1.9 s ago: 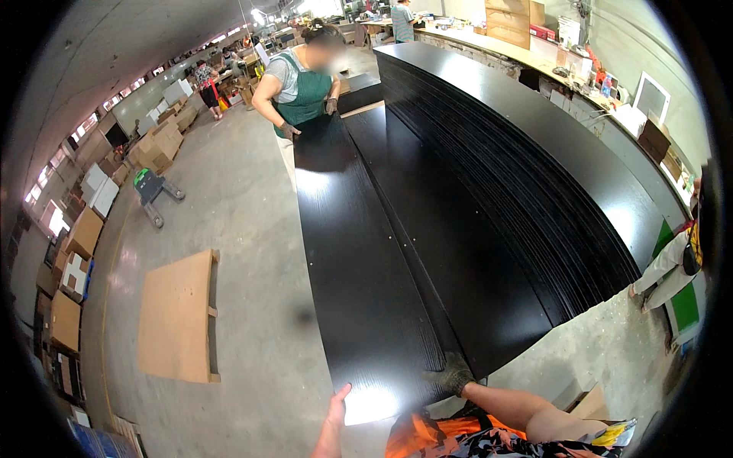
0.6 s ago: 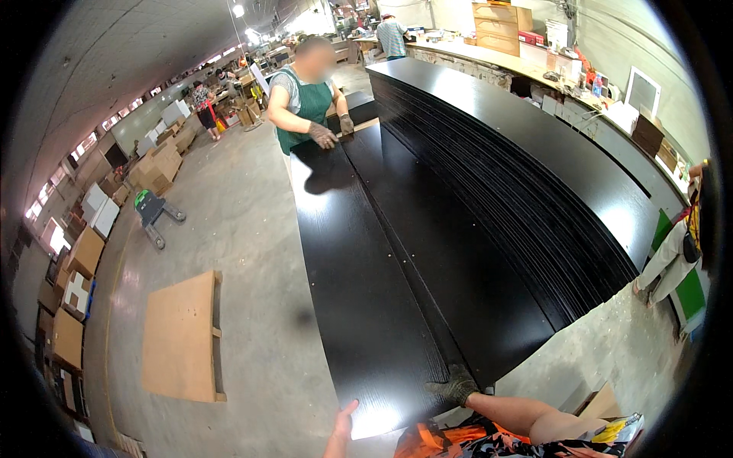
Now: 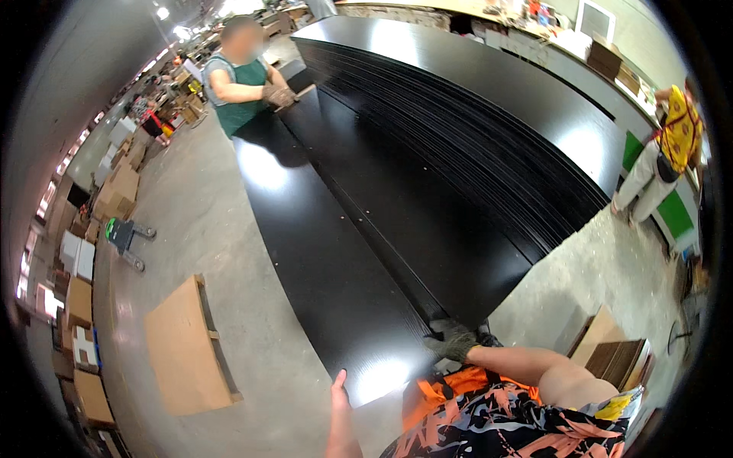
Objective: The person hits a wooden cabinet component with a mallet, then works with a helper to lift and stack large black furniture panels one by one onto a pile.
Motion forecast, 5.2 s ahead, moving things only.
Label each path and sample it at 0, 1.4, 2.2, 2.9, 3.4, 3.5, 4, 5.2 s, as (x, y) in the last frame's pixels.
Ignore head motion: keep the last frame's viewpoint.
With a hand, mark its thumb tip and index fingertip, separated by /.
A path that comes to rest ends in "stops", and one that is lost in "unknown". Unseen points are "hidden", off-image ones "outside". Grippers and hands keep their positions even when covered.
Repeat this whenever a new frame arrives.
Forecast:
long black furniture panel: (401, 195) (401, 195) (401, 195) (401, 195) (401, 195) (401, 195) (381, 179) (358, 159)
left hand: (341, 372)/(349, 370) (361, 374)/(368, 373) (355, 371)/(361, 368) (356, 373)/(364, 373) (356, 373)/(365, 373) (356, 375)/(364, 374) (351, 385)/(356, 384) (350, 370)/(357, 368)
right hand: (427, 346)/(437, 325) (495, 292)/(494, 295) (488, 292)/(495, 290) (490, 294)/(495, 292) (489, 292)/(486, 294) (487, 296)/(483, 296) (464, 292)/(470, 286) (471, 299)/(465, 293)

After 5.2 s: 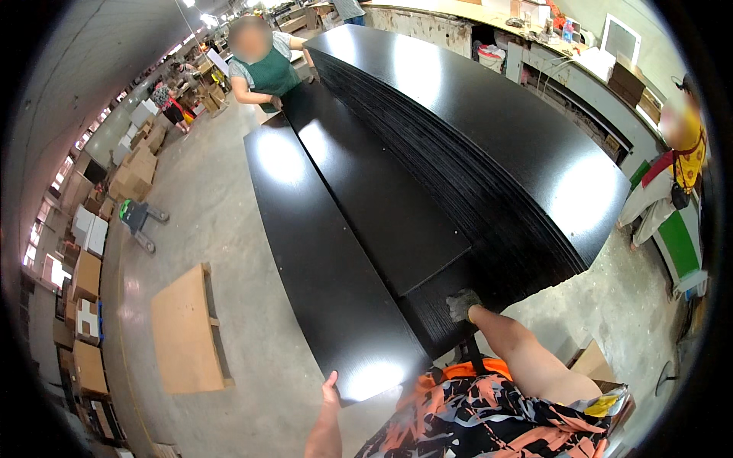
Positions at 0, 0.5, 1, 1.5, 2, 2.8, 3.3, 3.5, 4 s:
long black furniture panel: (357, 177) (348, 165) (345, 161) (340, 151) (326, 159) (305, 221) (310, 231) (310, 241) (318, 247)
left hand: (334, 372)/(341, 370) (334, 373)/(339, 372) (334, 383)/(336, 380) (361, 360)/(330, 359) (345, 253)/(357, 248) (333, 328)/(338, 327) (338, 344)/(314, 345) (333, 353)/(319, 355) (335, 355)/(329, 352)
right hand: (460, 318)/(455, 312) (439, 295)/(445, 283) (417, 270)/(436, 252) (434, 246)/(443, 225) (429, 226)/(430, 217) (405, 319)/(400, 318) (407, 354)/(403, 350) (417, 343)/(416, 334) (407, 323)/(419, 306)

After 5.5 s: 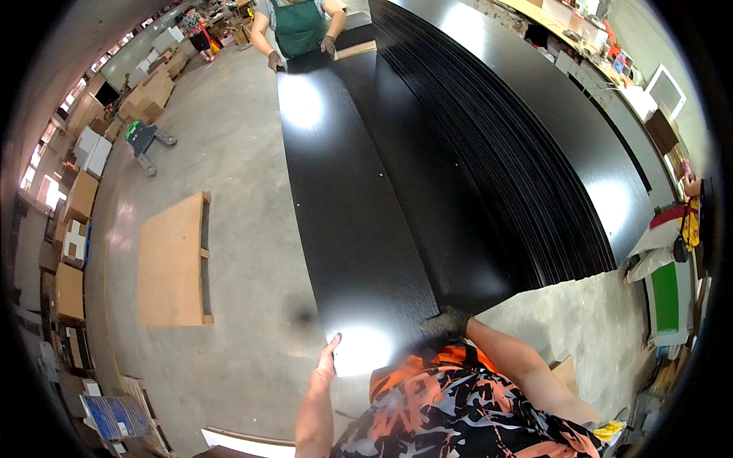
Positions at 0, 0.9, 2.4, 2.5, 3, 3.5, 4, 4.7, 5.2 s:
left hand: (336, 336)/(347, 337) (326, 341)/(337, 340) (319, 332)/(330, 330) (318, 332)/(329, 329) (319, 332)/(328, 329) (324, 331)/(329, 329) (318, 336)/(324, 333) (322, 305)/(285, 295) (335, 293)/(309, 280)
right hand: (422, 330)/(424, 320) (415, 331)/(421, 327) (409, 323)/(410, 316) (410, 323)/(406, 317) (410, 315)/(410, 313) (408, 325)/(412, 318) (453, 307)/(453, 307) (458, 311)/(461, 312) (464, 316)/(472, 311)

